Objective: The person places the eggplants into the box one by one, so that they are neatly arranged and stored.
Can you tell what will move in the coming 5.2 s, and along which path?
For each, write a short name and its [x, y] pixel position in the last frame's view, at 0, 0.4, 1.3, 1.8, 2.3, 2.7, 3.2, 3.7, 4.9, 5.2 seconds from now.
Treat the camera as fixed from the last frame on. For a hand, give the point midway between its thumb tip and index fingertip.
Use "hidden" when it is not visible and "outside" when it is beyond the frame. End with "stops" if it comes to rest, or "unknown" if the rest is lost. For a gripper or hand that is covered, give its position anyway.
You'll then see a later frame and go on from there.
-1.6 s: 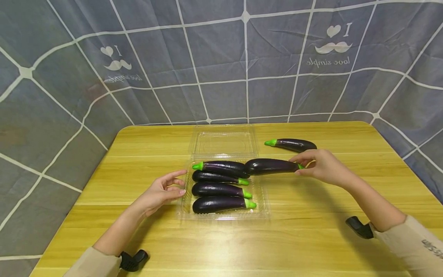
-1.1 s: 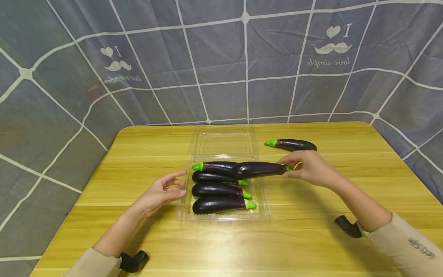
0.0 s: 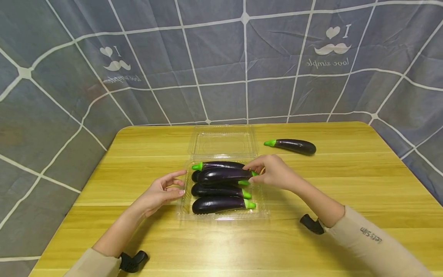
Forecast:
right hand: [245, 176] [239, 178] [237, 182] [237, 184] [240, 182] [243, 179] [255, 172] [275, 163] [308, 147] [308, 144]

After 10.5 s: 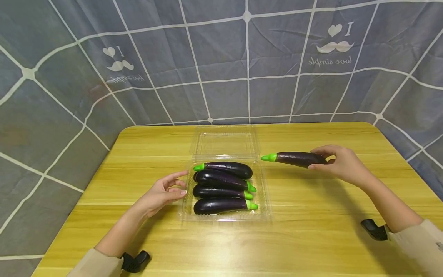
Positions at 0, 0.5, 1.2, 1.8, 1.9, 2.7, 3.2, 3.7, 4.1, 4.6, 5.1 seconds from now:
purple eggplant with green stem: [295, 158] [285, 166] [257, 180] [233, 186] [231, 187] [224, 196] stops
right hand: [309, 160] [298, 167] [271, 180] [246, 186] [243, 187] [235, 196] [237, 193] [251, 169] [259, 160] stops

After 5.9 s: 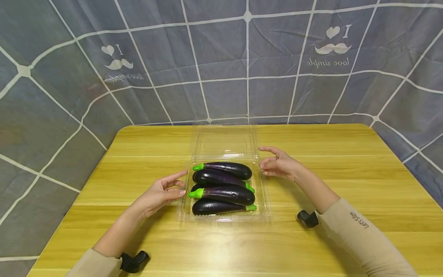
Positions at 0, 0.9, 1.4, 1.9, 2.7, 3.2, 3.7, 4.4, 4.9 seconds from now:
clear plastic clamshell box lid: [224, 140] [224, 127] [221, 138] [221, 171] [224, 183] [224, 184] [224, 186] [224, 188] hidden
left hand: [183, 183] [183, 181] [182, 176] [176, 171] [182, 178] [180, 177] [179, 185] [181, 193] unknown
right hand: [259, 157] [258, 158] [259, 160] [262, 165] [262, 166] [264, 167] [265, 188] [263, 196] unknown

